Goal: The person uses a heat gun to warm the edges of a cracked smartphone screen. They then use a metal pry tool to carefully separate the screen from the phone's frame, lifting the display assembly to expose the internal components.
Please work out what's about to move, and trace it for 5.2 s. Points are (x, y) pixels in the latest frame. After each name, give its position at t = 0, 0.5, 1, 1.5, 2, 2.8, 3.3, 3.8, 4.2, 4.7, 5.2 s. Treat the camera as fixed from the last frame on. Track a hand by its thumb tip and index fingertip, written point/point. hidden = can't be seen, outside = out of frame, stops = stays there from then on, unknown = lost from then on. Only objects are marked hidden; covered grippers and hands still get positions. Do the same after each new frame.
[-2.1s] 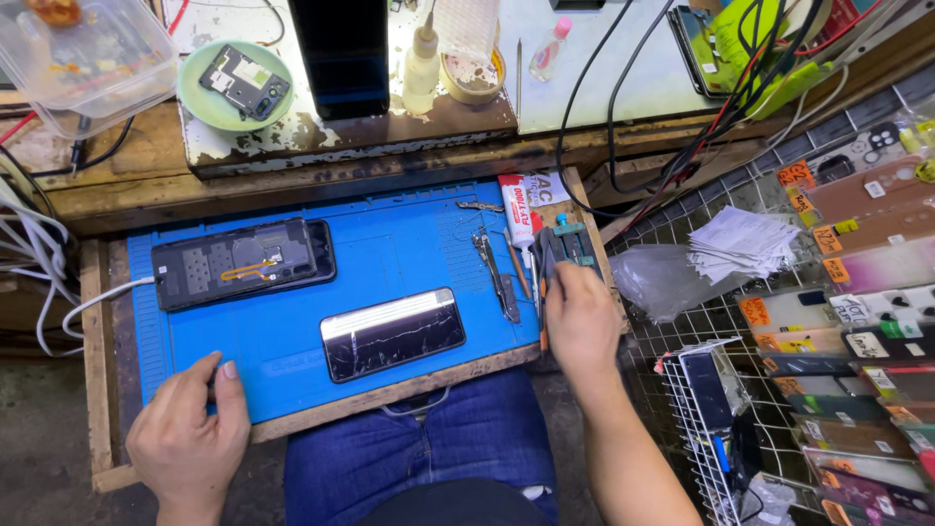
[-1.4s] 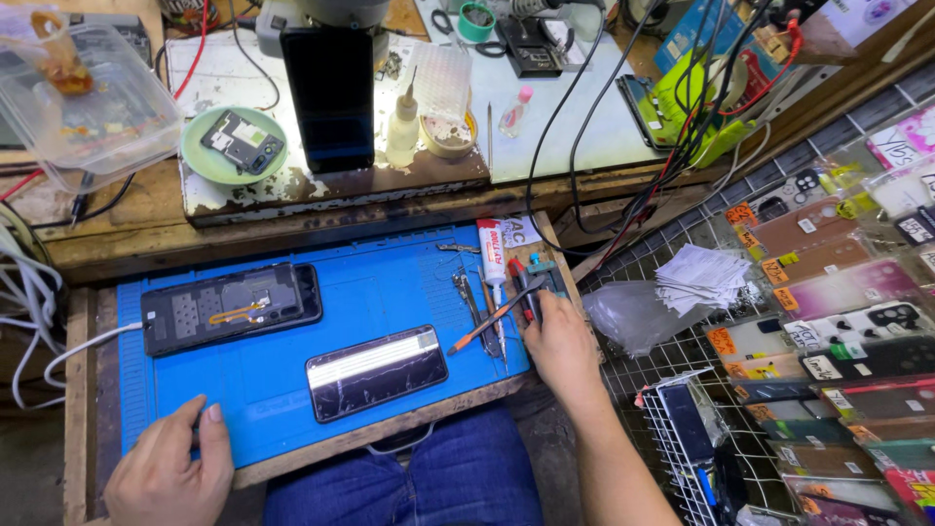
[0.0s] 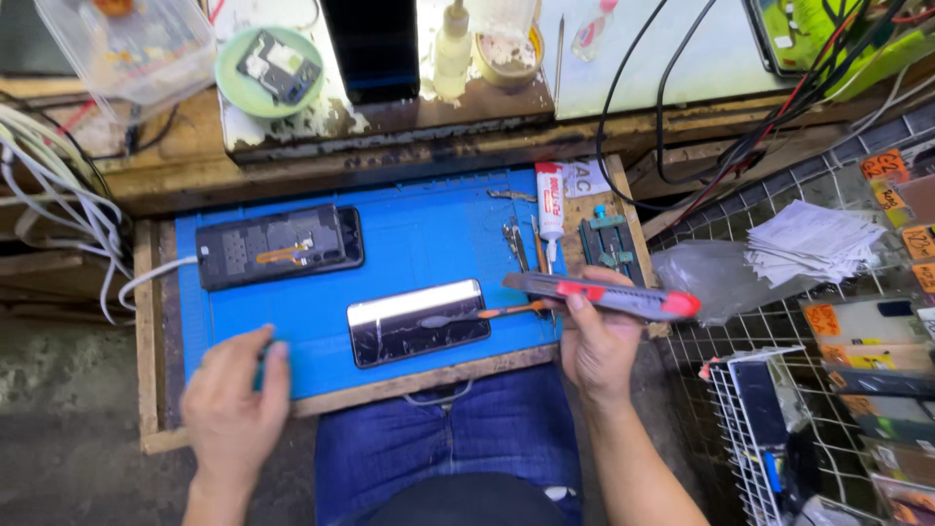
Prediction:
red and gray utility knife: (602, 295) (647, 355) (578, 360) (539, 334) (529, 349) (538, 373) (538, 389) (540, 407) (540, 413) stops
orange and black toothbrush: (486, 313) (499, 308) (479, 230) (456, 216) stops
smartphone with cracked screen: (418, 323) (418, 323) (418, 323) (415, 325) (417, 325) (419, 329) (419, 329) (418, 330) (416, 329) (417, 330) (393, 313)
left hand: (289, 346)/(277, 332) (457, 323)/(447, 310) (451, 254)/(444, 237) (400, 348)/(381, 298) (408, 363)/(383, 294) (411, 364)/(385, 297) (410, 365)/(384, 300) (410, 367)/(384, 302) (410, 365)/(384, 301) (411, 366)/(385, 300) (414, 353)/(354, 289)
right hand: (572, 294)/(587, 269) (620, 349)/(647, 328) (551, 354)/(563, 325) (512, 330)/(518, 303) (507, 343)/(513, 315) (515, 363)/(524, 336) (515, 381)/(524, 353) (516, 394)/(527, 368) (517, 403)/(528, 375) stops

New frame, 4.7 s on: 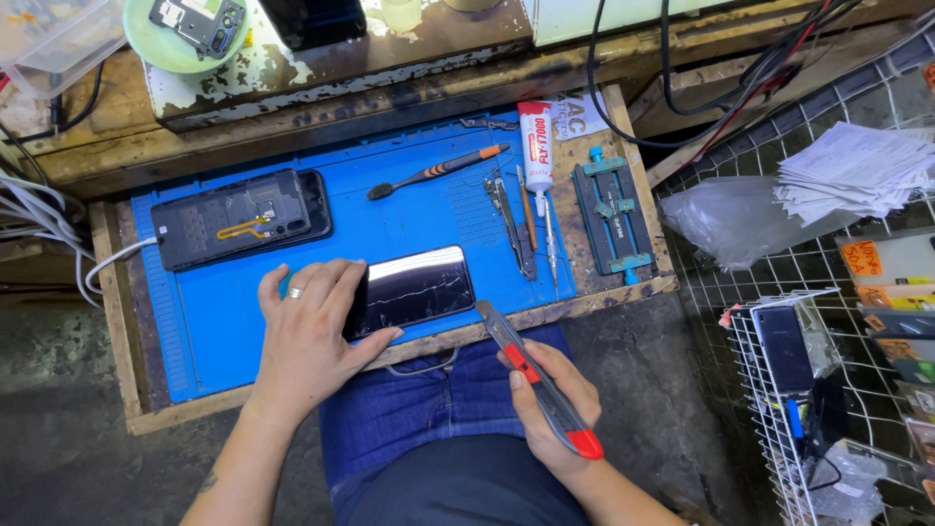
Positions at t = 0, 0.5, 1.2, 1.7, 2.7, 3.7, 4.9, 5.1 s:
red and gray utility knife: (539, 381) (531, 390) (482, 426) (479, 425) (458, 420) (459, 397) (425, 320) (433, 338)
smartphone with cracked screen: (405, 292) (368, 281) (313, 310) (309, 315) (311, 302) (319, 303) (232, 289) (239, 288)
left hand: (395, 334)/(360, 266) (394, 322)/(317, 258) (335, 348)/(268, 326) (339, 362)/(323, 346) (330, 342)/(344, 314) (363, 326)/(325, 308) (228, 273)/(148, 259) (226, 272)/(150, 257)
right hand: (517, 374)/(527, 345) (502, 382)/(509, 354) (454, 417)/(443, 400) (456, 421)/(447, 399) (432, 396)/(431, 395) (431, 370)/(428, 360) (396, 328)/(375, 300) (400, 336)/(378, 310)

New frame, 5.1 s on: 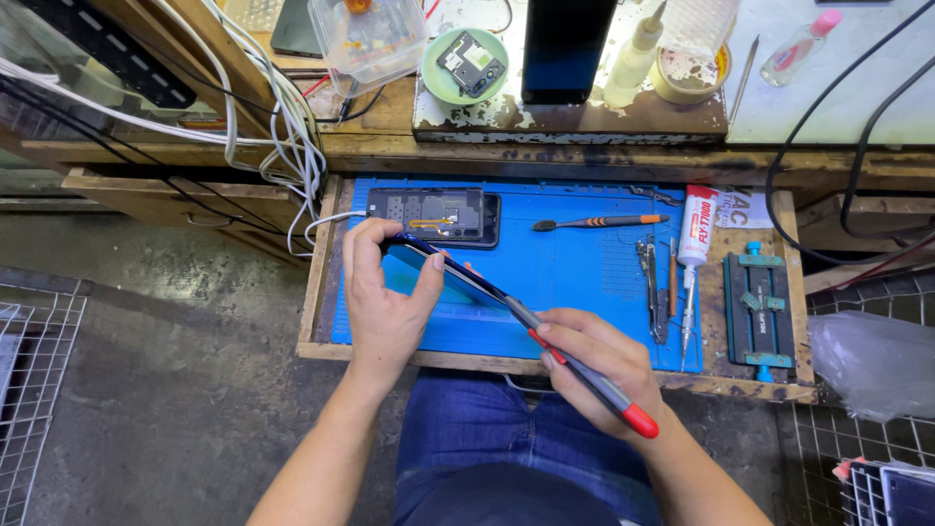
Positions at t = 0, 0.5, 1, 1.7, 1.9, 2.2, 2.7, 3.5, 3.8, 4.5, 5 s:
red and gray utility knife: (580, 367) (556, 371) (583, 358) (585, 295) (585, 274) (578, 263) (581, 271) (617, 279) (618, 314) (684, 329) (692, 335)
smartphone with cracked screen: (446, 272) (447, 272) (435, 293) (436, 281) (437, 279) (437, 283) (437, 279) (448, 276) (457, 272) (503, 287) (497, 278)
left hand: (438, 257)/(398, 229) (432, 259)/(393, 228) (394, 278)/(370, 258) (453, 323)/(463, 274) (454, 319)/(466, 260) (456, 318)/(466, 260) (462, 315)/(464, 267) (468, 314)/(478, 259) (479, 310)/(483, 258) (526, 321)/(535, 250) (515, 311)/(533, 237)
right hand: (547, 356)/(542, 326) (533, 358)/(521, 333) (553, 358)/(543, 332) (553, 306)/(546, 283) (556, 283)/(548, 264) (561, 269)/(550, 255) (563, 278)/(550, 261) (604, 279)/(596, 258) (598, 315)/(595, 291) (655, 319)/(657, 290) (667, 330)/(670, 302)

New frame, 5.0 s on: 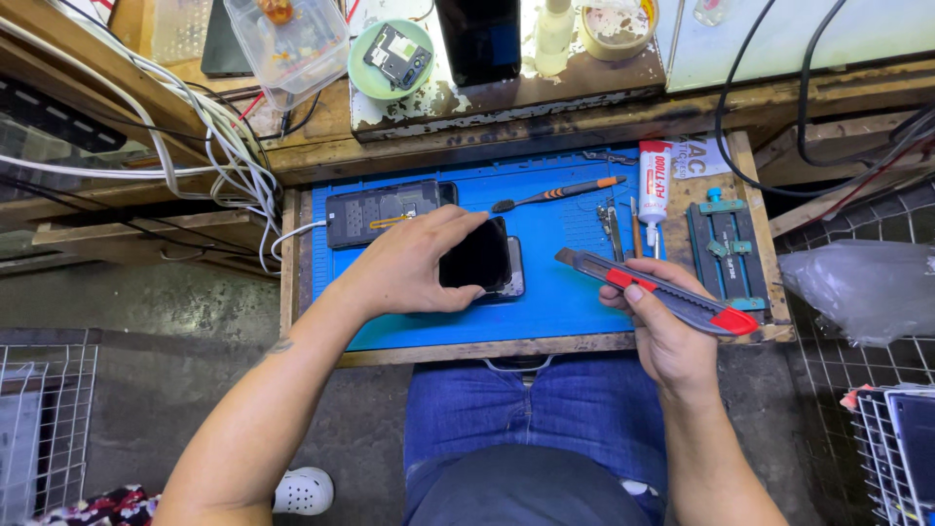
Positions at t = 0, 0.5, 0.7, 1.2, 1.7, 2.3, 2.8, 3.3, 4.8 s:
red and gray utility knife: (657, 292) (761, 324) (860, 296) (662, 254) stops
smartphone with cracked screen: (453, 263) (461, 267) (456, 266) (448, 272) (445, 275) (448, 270) (497, 250) (501, 253) (475, 270)
left hand: (475, 294)/(484, 217) (482, 300)/(488, 226) (479, 297)/(480, 232) (477, 301)/(468, 242) (453, 312)/(447, 229) (416, 307)/(398, 212) (448, 250)/(432, 202) (431, 249)/(426, 217) (464, 282)/(465, 247)
right hand: (633, 291)/(634, 262) (717, 318)/(728, 287) (767, 293)/(786, 275) (618, 277)/(645, 234) (483, 304)/(468, 252) (493, 301)/(480, 234) (560, 276)/(516, 264) (575, 244)/(522, 260) (530, 262)/(500, 272)

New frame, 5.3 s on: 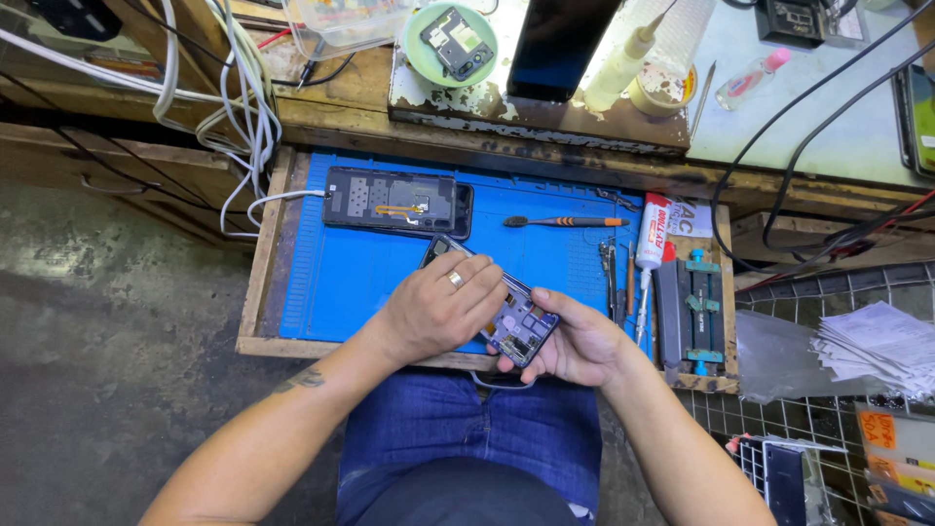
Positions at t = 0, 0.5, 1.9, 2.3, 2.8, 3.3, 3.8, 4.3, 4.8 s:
smartphone with cracked screen: (489, 301) (492, 304) (501, 281) (507, 266) (507, 273) (506, 276) (502, 277) (512, 276) (512, 275)
left hand: (490, 304)/(500, 281) (481, 308)/(486, 290) (479, 318)/(485, 295) (506, 273)/(487, 268) (494, 266)/(488, 286) (488, 268)/(483, 287) (491, 270)/(483, 287) (491, 244)/(486, 256) (478, 240)/(474, 260)
right hand: (543, 285)/(494, 305) (542, 288)/(494, 303) (543, 308)/(511, 279) (520, 313)/(505, 268) (546, 307)/(511, 278) (545, 305)/(507, 284) (544, 302)/(505, 287) (530, 312)/(503, 286) (546, 304)/(505, 287)

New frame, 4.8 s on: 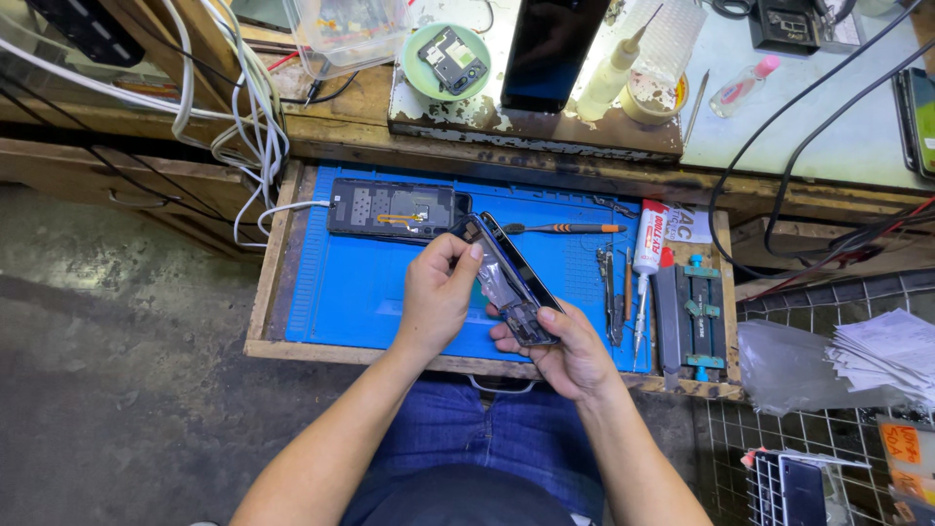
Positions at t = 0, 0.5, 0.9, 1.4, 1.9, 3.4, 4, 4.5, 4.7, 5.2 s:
smartphone with cracked screen: (513, 281) (509, 276) (510, 274) (500, 276) (501, 273) (496, 278) (494, 281) (487, 286) stops
left hand: (479, 248)/(476, 267) (467, 250)/(470, 263) (471, 254)/(472, 266) (479, 261)/(465, 268) (470, 266)/(462, 275) (510, 311)/(493, 293) (497, 306)/(491, 299) (456, 277)/(449, 275) (440, 269)/(433, 265) (416, 254)/(415, 229)
right hand: (546, 309)/(507, 293) (550, 302)/(506, 294) (548, 301)/(509, 290) (542, 302)/(506, 294) (543, 299)/(510, 296) (528, 305)/(503, 296) (518, 314)/(497, 298) (520, 315)/(493, 301) (518, 317)/(491, 305) (506, 337)/(489, 303)

